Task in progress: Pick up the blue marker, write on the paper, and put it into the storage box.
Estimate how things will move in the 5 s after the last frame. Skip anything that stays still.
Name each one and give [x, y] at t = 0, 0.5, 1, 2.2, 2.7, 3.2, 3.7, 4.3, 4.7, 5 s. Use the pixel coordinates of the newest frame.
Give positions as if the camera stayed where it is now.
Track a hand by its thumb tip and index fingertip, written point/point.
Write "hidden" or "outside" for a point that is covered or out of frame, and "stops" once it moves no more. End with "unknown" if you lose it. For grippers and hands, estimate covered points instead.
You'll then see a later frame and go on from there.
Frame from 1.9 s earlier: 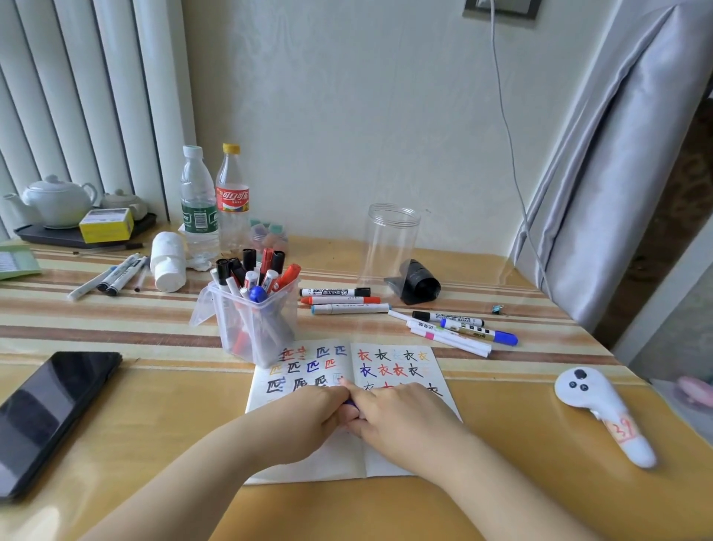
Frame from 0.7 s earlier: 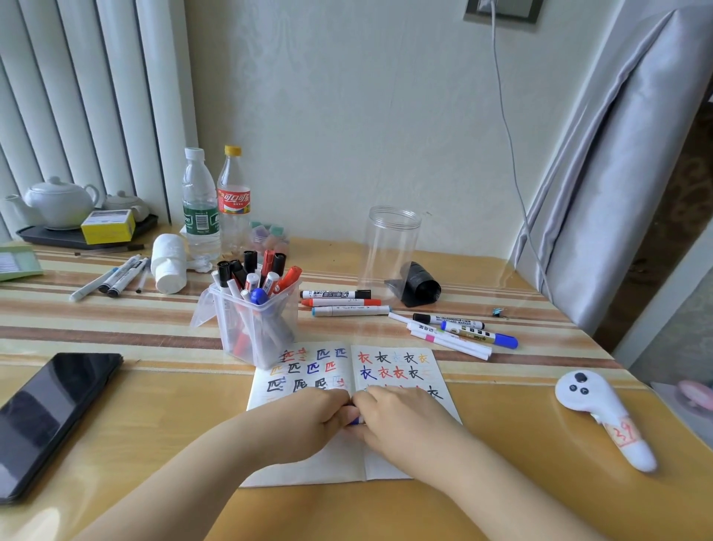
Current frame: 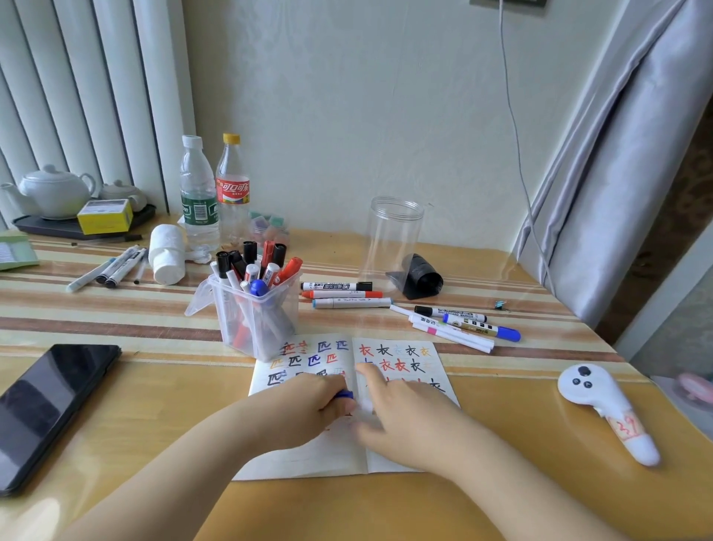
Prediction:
blue whiteboard marker: [370, 416] [426, 366] [418, 385] [417, 393] [420, 392] [429, 380] [391, 363] [383, 364] [376, 360] [379, 324]
blue marker cap: [343, 395] [341, 372] [337, 380] [334, 381] [334, 381] [341, 375] [341, 377] [340, 377] [338, 377] [341, 340]
left hand: [353, 395]/[338, 401] [350, 369]/[355, 354] [343, 388]/[340, 375] [342, 386]/[339, 372] [341, 386]/[340, 372] [348, 383]/[352, 364] [353, 385]/[359, 373] [347, 378]/[351, 378] [347, 379]/[349, 377] [318, 360]/[321, 335]
right hand: [353, 407]/[351, 355] [410, 370]/[387, 359] [383, 377]/[387, 391] [384, 387]/[400, 401] [389, 387]/[402, 399] [390, 371]/[397, 380] [353, 370]/[363, 363] [378, 339]/[380, 364] [369, 338]/[369, 368] [381, 301]/[381, 320]

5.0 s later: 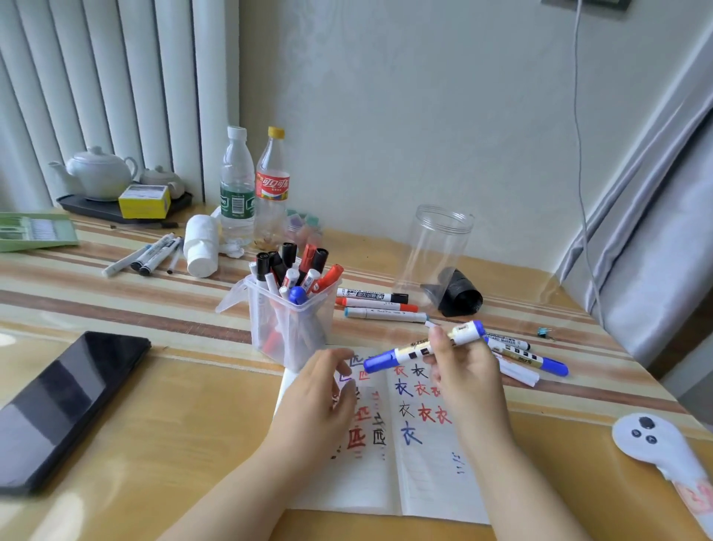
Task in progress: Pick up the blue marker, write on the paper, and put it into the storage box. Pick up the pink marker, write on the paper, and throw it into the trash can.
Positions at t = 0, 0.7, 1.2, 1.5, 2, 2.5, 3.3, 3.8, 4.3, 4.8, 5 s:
blue whiteboard marker: [423, 348] [321, 225] [305, 267] [291, 279] stops
blue marker cap: [381, 361] [300, 258] hidden hidden hidden hidden hidden hidden hidden hidden hidden
slim white marker with pink band: [514, 374] [514, 374] [514, 374] [514, 374] [495, 356] [469, 366] [477, 419] [494, 432] stops
left hand: [353, 379]/[359, 353] [336, 335]/[344, 319] [347, 346]/[360, 336] [375, 338]/[384, 328] [422, 346]/[429, 337] [433, 361]/[435, 345] [388, 375]/[381, 385] [397, 403]/[402, 395] [400, 410]/[402, 407] stops
right hand: [430, 324]/[427, 344] [314, 206]/[332, 204] [306, 239]/[305, 220] [377, 273]/[373, 254] [483, 360]/[484, 353] [447, 364]/[447, 362] [440, 395]/[435, 347] [453, 412]/[434, 393] [439, 411]/[455, 431] [439, 418]/[460, 439] [442, 418]/[466, 438]

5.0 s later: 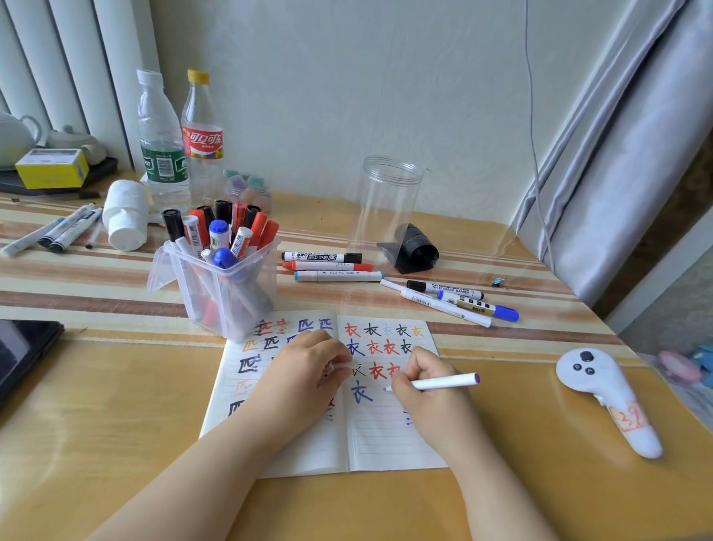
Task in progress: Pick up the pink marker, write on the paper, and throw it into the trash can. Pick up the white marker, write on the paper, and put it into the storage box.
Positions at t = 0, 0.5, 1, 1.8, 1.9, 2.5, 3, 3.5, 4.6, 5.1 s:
slim white marker with pink band: [435, 383] [444, 380] [444, 372] [424, 355] [424, 349] hidden hidden hidden hidden hidden
left hand: [345, 371]/[349, 366] [349, 367]/[353, 363] [364, 364]/[366, 366] [371, 369]/[369, 378] [369, 363]/[364, 373] outside unknown
right hand: [394, 373]/[416, 390] [396, 368]/[419, 384] [390, 352]/[406, 372] [397, 351]/[390, 367] [394, 343]/[385, 359] outside outside outside [437, 307]/[444, 298] [432, 289]/[433, 299]

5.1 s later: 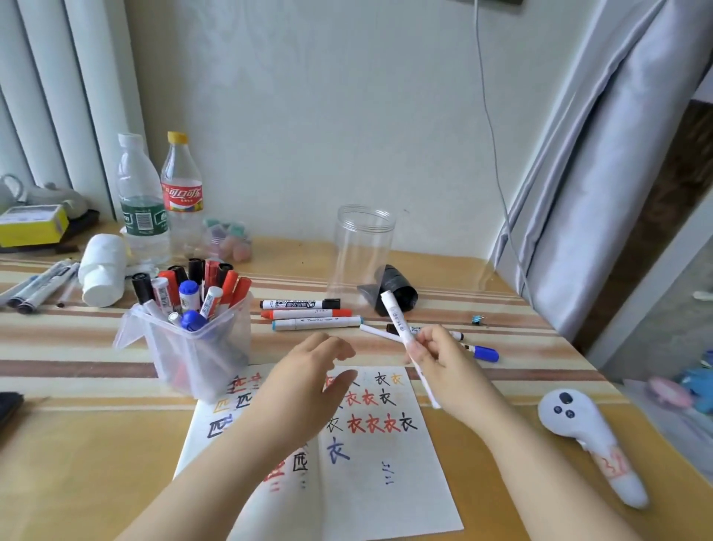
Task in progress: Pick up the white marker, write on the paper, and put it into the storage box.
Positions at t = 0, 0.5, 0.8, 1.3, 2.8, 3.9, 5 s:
white marker: [410, 348] [368, 381] [371, 417] [346, 433] [400, 429] stops
white marker cap: hidden hidden hidden [315, 427] [307, 413] stops
left hand: [356, 364]/[357, 346] [337, 399]/[323, 424] [342, 422]/[328, 436] [327, 419]/[308, 431] [316, 419]/[321, 406] stops
right hand: [405, 339]/[407, 349] [364, 395]/[377, 417] [353, 451]/[337, 408] [329, 428]/[326, 372] [343, 420]/[370, 440] [348, 418]/[373, 439] [348, 424]/[372, 440]

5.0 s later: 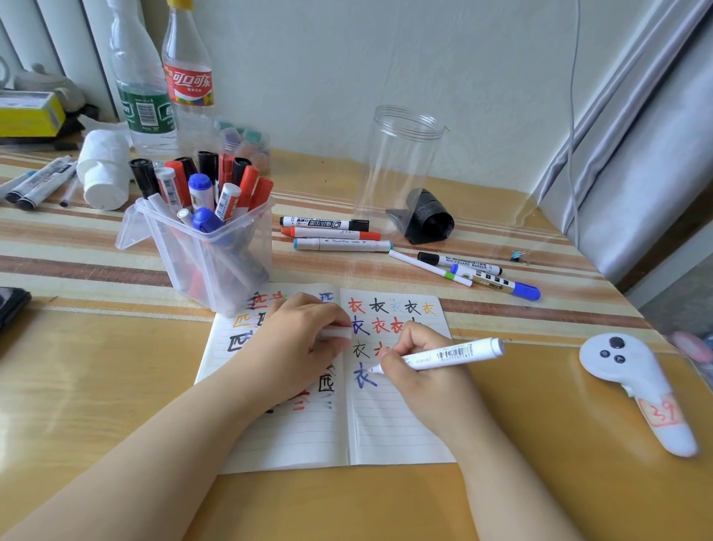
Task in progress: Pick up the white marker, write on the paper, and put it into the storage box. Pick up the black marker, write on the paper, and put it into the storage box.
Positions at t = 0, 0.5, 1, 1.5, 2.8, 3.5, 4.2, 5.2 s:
white marker: [440, 357] [448, 355] [449, 355] [501, 320] [328, 279] [207, 174] [194, 196] [194, 196]
white marker cap: [334, 332] [335, 332] [335, 333] [356, 311] [252, 306] hidden hidden hidden
black whiteboard marker: [324, 223] [324, 223] [324, 223] [324, 223] [324, 223] [324, 223] [324, 223] [358, 188]
left hand: [343, 341]/[349, 325] [347, 339]/[352, 322] [345, 337]/[353, 321] [374, 317]/[384, 307] [270, 311]/[264, 320] [173, 276]/[170, 275] [292, 282]/[295, 277] [337, 260]/[334, 242]
right hand: [379, 350]/[405, 367] [386, 347]/[413, 368] [392, 355]/[420, 373] [450, 298]/[445, 322] [346, 243]/[339, 274] [170, 182]/[203, 194] [343, 236]/[340, 229] [349, 196]/[351, 196]

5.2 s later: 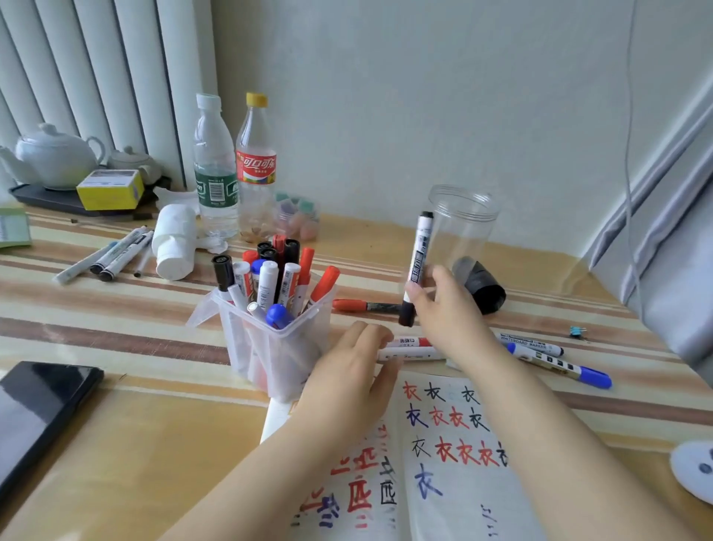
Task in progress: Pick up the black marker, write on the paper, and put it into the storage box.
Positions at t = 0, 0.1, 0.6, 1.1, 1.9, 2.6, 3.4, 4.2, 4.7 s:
black whiteboard marker: [417, 269] [452, 310] [465, 449] [444, 483] [578, 450] [540, 474] [540, 481] [535, 484] [555, 486]
black marker cap: [408, 315] [407, 336] [441, 441] [439, 484] [436, 408] [422, 426] [417, 432] stops
left hand: [400, 350]/[395, 328] [416, 352]/[404, 319] [444, 438]/[429, 434] [447, 480]/[441, 489] [451, 401]/[451, 393] [430, 437]/[435, 421] [427, 431]/[436, 413] stops
right hand: [408, 277]/[408, 275] [432, 312]/[428, 316] [454, 470]/[453, 429] [453, 510]/[431, 468] [560, 436]/[518, 400] [466, 450]/[494, 471] [471, 457]/[506, 483] [470, 460]/[504, 489] [478, 464]/[515, 495]

